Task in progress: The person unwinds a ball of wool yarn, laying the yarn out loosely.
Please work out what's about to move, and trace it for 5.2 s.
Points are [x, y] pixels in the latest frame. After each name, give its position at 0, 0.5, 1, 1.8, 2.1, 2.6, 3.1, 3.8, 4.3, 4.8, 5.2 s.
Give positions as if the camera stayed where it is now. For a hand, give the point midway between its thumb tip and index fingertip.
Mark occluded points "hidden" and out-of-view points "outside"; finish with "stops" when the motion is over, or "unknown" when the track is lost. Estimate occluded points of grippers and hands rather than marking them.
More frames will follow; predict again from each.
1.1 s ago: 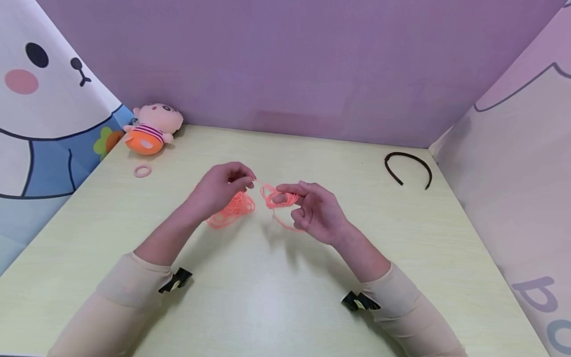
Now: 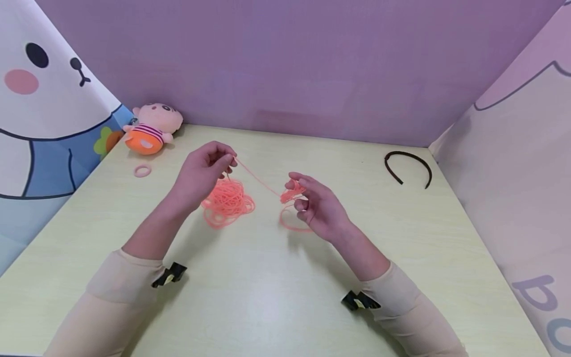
coral pink wool yarn: [229, 200] [227, 200] [232, 202] [233, 211] [233, 204] [231, 201] [231, 200] [233, 209] [233, 213] [232, 203] [231, 202]
left hand: [231, 156] [211, 152] [238, 169] [265, 193] [257, 176] [246, 163] [242, 164] [258, 184] [262, 193] [249, 167] [246, 159]

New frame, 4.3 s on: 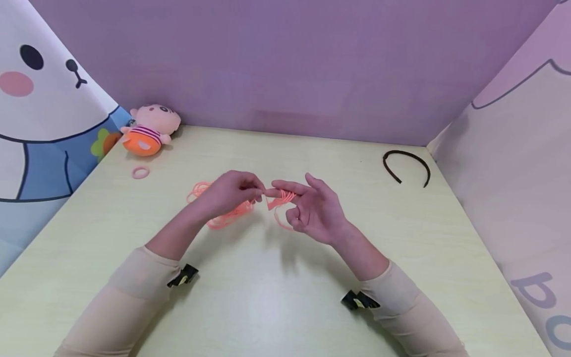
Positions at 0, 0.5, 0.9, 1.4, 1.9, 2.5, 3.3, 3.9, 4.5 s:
coral pink wool yarn: [232, 213] [231, 204] [230, 202] [227, 201] [225, 201] [231, 205] [229, 203] stops
left hand: [261, 193] [247, 167] [245, 159] [228, 147] [200, 136] [250, 168] [244, 174] [218, 163] [210, 174]
right hand: [288, 180] [284, 181] [283, 180] [282, 187] stops

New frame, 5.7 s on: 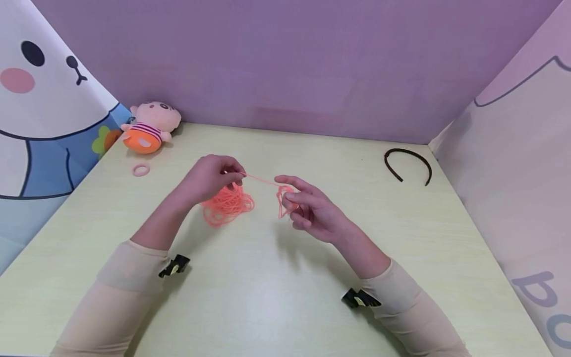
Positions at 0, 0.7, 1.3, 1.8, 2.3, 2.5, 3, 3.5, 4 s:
coral pink wool yarn: [229, 201] [226, 199] [228, 201] [231, 213] [230, 203] [228, 200] stops
left hand: [240, 177] [206, 158] [237, 176] [269, 195] [245, 177] [237, 170] [211, 151] [186, 139] [210, 147]

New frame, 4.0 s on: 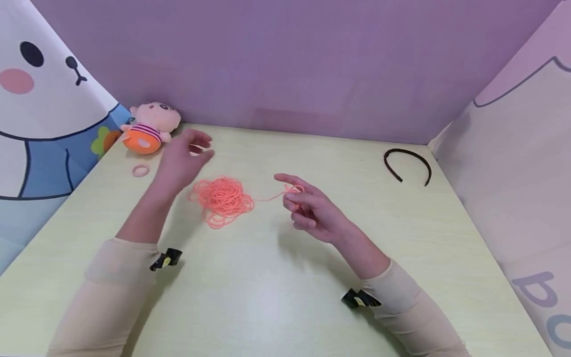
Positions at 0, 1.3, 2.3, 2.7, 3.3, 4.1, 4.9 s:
left hand: [210, 147] [242, 165] [188, 136] [197, 144] [273, 202] [218, 151] [193, 146]
right hand: [280, 188] [280, 188] [280, 189] [283, 180] [282, 179] [294, 172] [298, 176]

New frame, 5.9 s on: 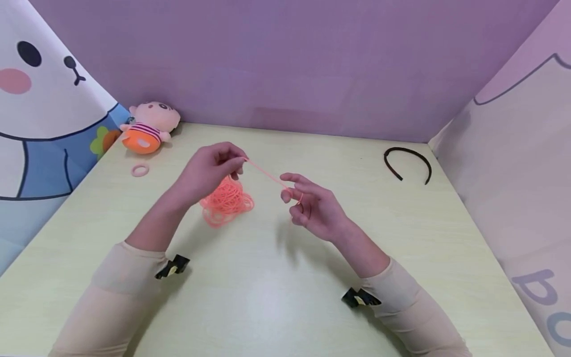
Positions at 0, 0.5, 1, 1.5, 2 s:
coral pink wool yarn: [227, 198] [225, 198] [225, 198] [228, 212] [231, 208]
left hand: [243, 161] [223, 145] [203, 138] [268, 184] [260, 189]
right hand: [286, 182] [290, 177] [295, 173] [283, 185] [283, 190]

